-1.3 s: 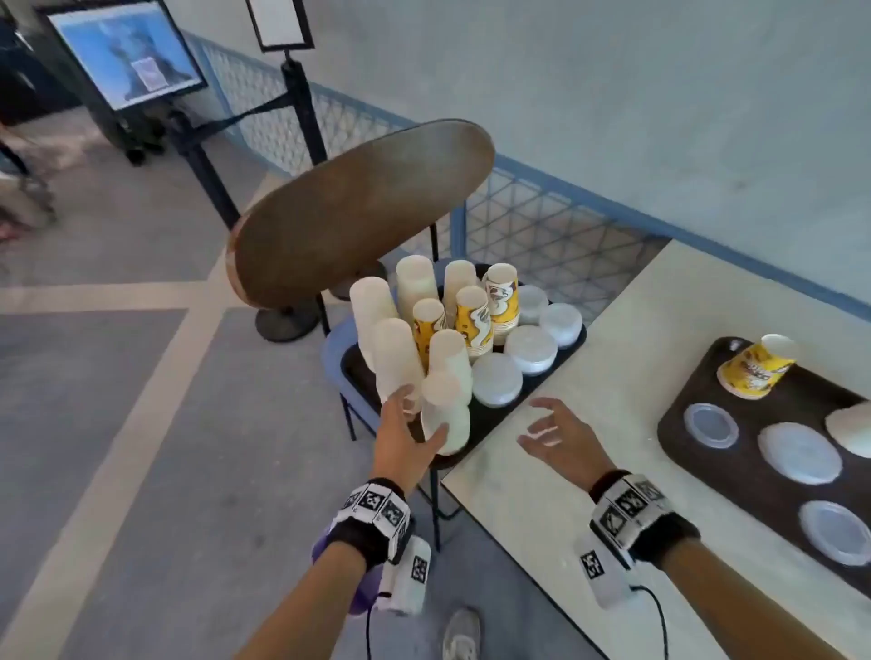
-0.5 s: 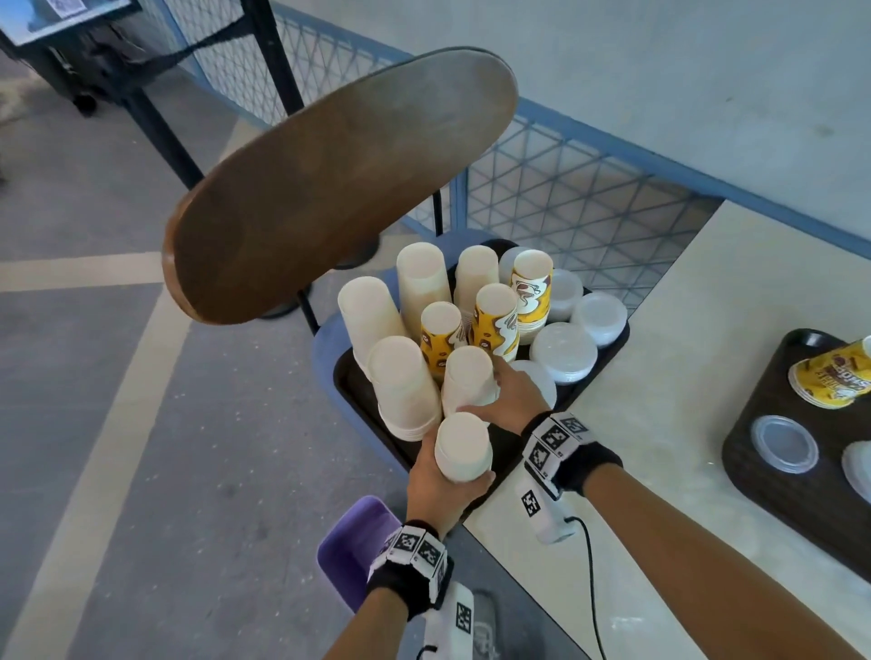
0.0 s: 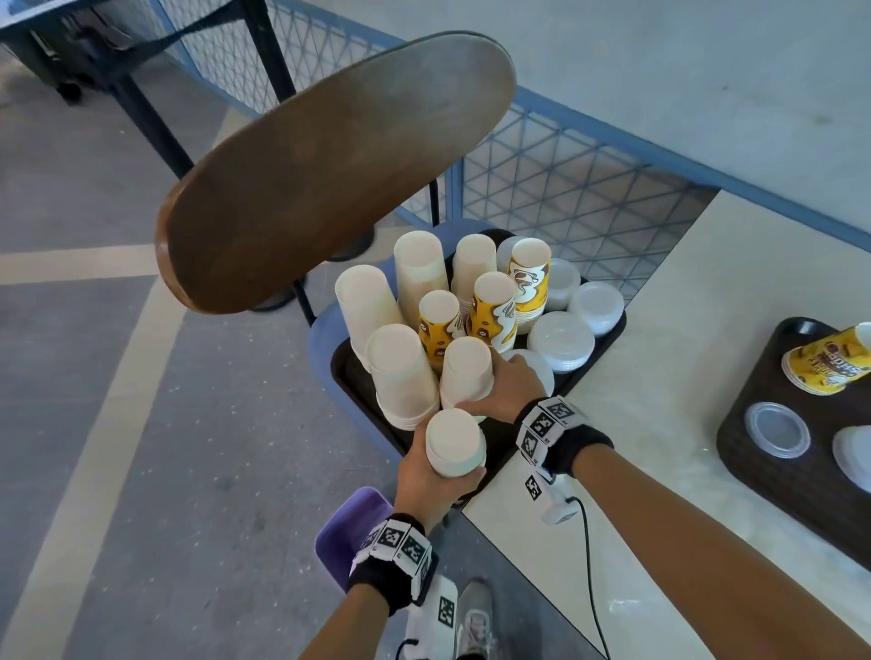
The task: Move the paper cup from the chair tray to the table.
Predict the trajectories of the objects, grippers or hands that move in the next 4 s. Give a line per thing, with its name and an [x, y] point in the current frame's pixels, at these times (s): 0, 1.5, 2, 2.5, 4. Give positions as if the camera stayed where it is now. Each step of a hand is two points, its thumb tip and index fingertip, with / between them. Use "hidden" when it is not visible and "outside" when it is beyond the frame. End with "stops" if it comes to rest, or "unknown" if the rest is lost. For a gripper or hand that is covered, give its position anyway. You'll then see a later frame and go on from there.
stack of white paper cups: [455, 444] [467, 463] [703, 324] [703, 268] [702, 274]
stack of white paper cups: [467, 372] [600, 422] [796, 327] [772, 298] [765, 296]
left hand: [481, 468]/[443, 417] [497, 501]/[457, 441] [729, 359]/[686, 310] [717, 299]/[684, 259] [379, 408]/[366, 374]
right hand: [453, 407]/[479, 342] [564, 454]/[604, 410] [749, 333]/[801, 322] [745, 304]/[791, 299] [406, 409]/[436, 352]

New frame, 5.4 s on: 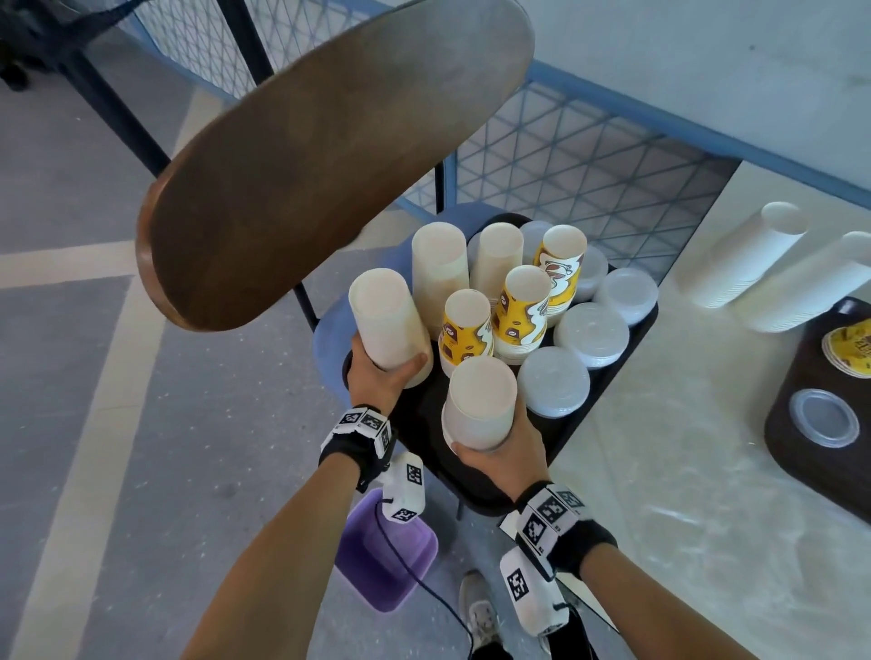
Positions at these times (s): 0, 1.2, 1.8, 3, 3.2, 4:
stack of large white paper cups: [480, 404] [824, 336] [800, 320] [823, 321] stops
stack of large white paper cups: [389, 325] [724, 325] [735, 313] [729, 324] stops
stack of large white paper cups: [440, 269] [440, 269] [440, 269] [440, 269] [440, 272] [399, 338]
stack of yellow printed cups: [465, 331] [465, 331] [465, 331] [465, 331] [468, 332] [457, 386]
left hand: [427, 352]/[370, 324] [750, 379]/[669, 323] [742, 365]/[678, 315] [408, 313]/[386, 295] [445, 282]/[403, 234] [418, 367]/[381, 309]
right hand: [451, 443]/[497, 379] [748, 362]/[816, 346] [735, 350]/[787, 340] [473, 364]/[503, 317] [447, 344]/[486, 298] [431, 409]/[476, 358]

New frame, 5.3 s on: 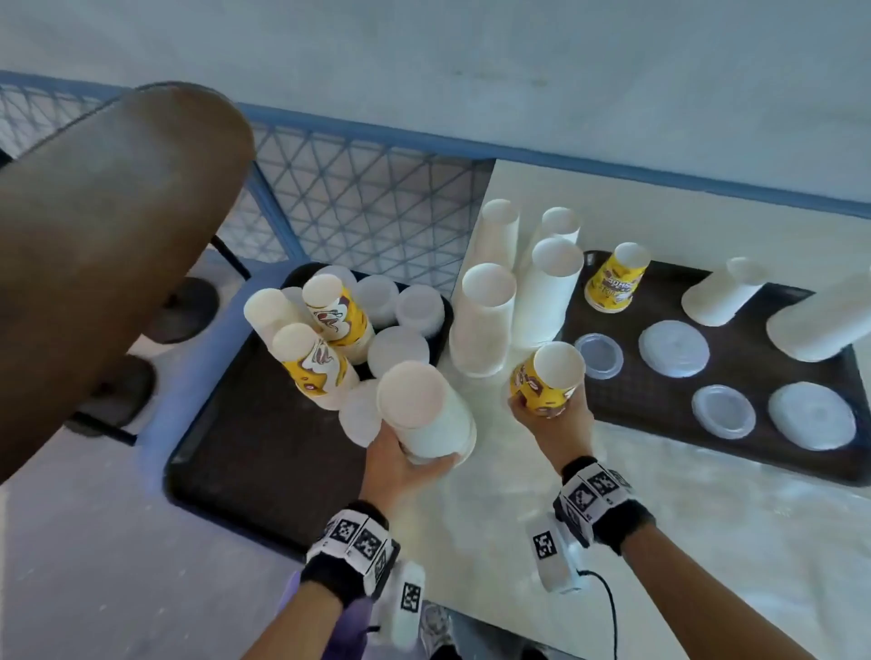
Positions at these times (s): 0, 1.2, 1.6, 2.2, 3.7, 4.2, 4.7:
stack of large white paper cups: [426, 412] [470, 384] stops
stack of yellow printed cups: [546, 380] [538, 362] stops
stack of white paper cups: [272, 314] [272, 314] [272, 314] [279, 318] [224, 428] [268, 451] [516, 442]
stack of yellow printed cups: [314, 365] [314, 365] [314, 365] [309, 353] [281, 455] [414, 490] [631, 458]
left hand: [457, 461]/[422, 410] [476, 435]/[428, 385] [279, 389]/[256, 373] [294, 324]/[271, 289] [266, 451]/[221, 418] [311, 485]/[277, 439] [546, 476]/[496, 425]
right hand: [511, 400]/[549, 369] [529, 433]/[560, 398] [344, 427]/[361, 383] [281, 372]/[328, 329] [266, 490]/[292, 429] [384, 531]/[412, 465] [590, 480]/[625, 447]

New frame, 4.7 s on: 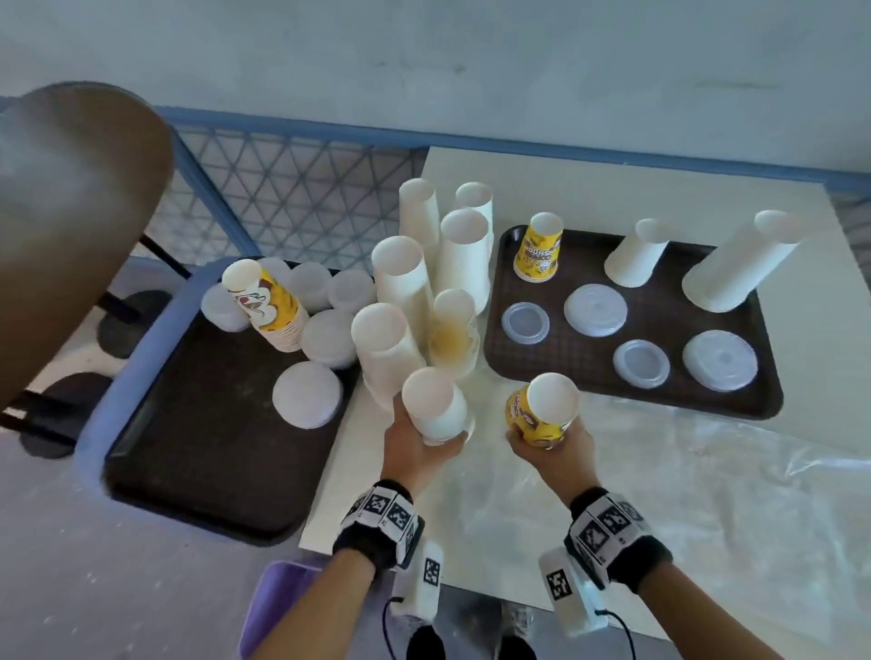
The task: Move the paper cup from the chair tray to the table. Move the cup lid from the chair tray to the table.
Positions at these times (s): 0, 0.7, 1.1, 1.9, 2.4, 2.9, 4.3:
stack of white paper cups: [435, 406] [458, 386] stops
stack of yellow printed cups: [542, 410] [529, 391] stops
stack of yellow printed cups: [267, 305] [267, 305] [267, 305] [264, 304] [195, 422] [201, 427] [490, 452]
left hand: [466, 435]/[422, 394] [483, 417]/[439, 375] [411, 455]/[402, 423] [279, 299]/[247, 283] [209, 424]/[175, 395] [242, 447]/[194, 422] [504, 493]/[472, 434]
right hand: [508, 435]/[541, 402] [498, 416]/[532, 378] [527, 467]/[569, 416] [537, 513]/[580, 494] [529, 514]/[582, 490] [543, 523]/[585, 486] [569, 541]/[585, 498]

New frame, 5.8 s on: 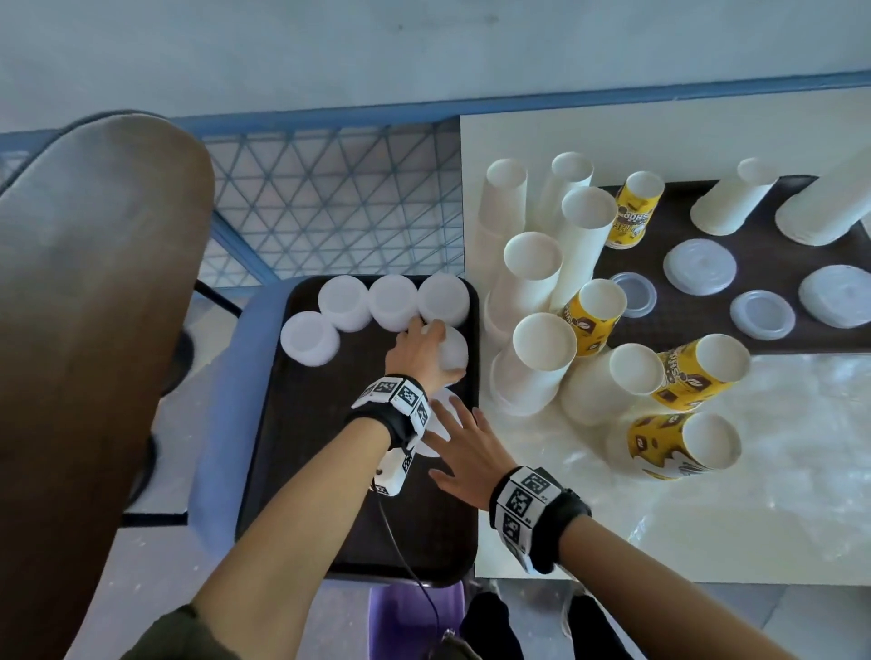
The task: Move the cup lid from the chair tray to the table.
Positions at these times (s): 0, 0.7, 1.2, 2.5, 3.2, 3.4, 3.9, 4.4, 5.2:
stack of large white lids: [442, 350] [355, 414] [360, 417] [387, 438] outside outside outside outside outside
stack of large white lids: [437, 422] [418, 429] [417, 428] [471, 452] outside outside outside outside outside
left hand: [464, 374]/[441, 341] [375, 436]/[348, 371] [375, 457]/[359, 387] [416, 471]/[373, 384] outside outside outside outside outside
right hand: [429, 466]/[418, 421] [411, 464]/[407, 396] [420, 470]/[410, 395] [456, 500]/[469, 384] outside outside outside outside outside

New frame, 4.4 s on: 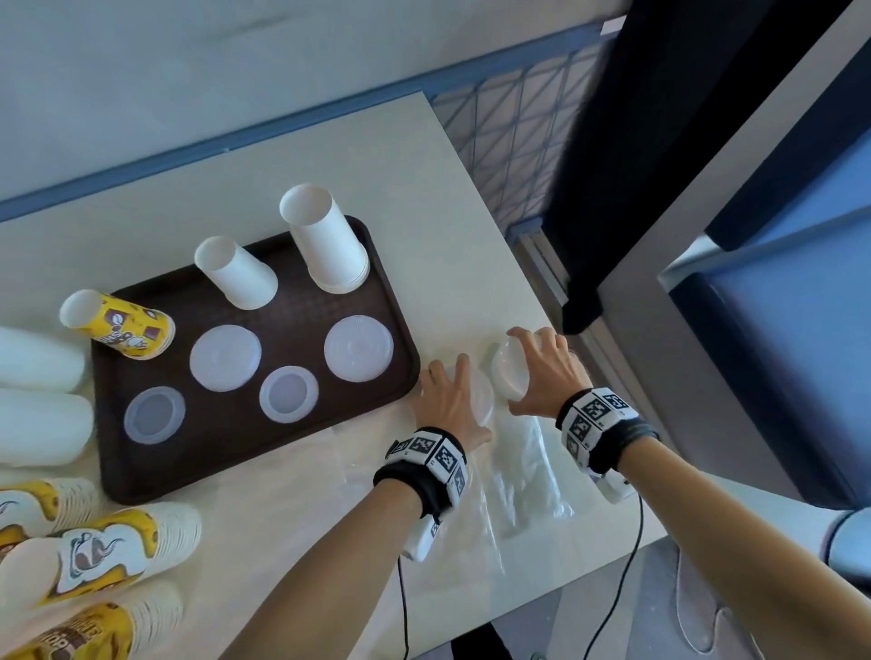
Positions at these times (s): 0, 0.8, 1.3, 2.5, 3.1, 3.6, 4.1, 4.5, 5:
stack of large white lids: [476, 393] [386, 484] hidden hidden hidden hidden hidden hidden hidden
stack of large white lids: [512, 367] [461, 481] hidden hidden hidden hidden hidden hidden hidden
left hand: [481, 431]/[462, 360] [187, 489]/[162, 434] outside outside outside outside outside outside outside
right hand: [509, 409]/[512, 333] [168, 521]/[202, 451] outside outside outside outside outside outside outside

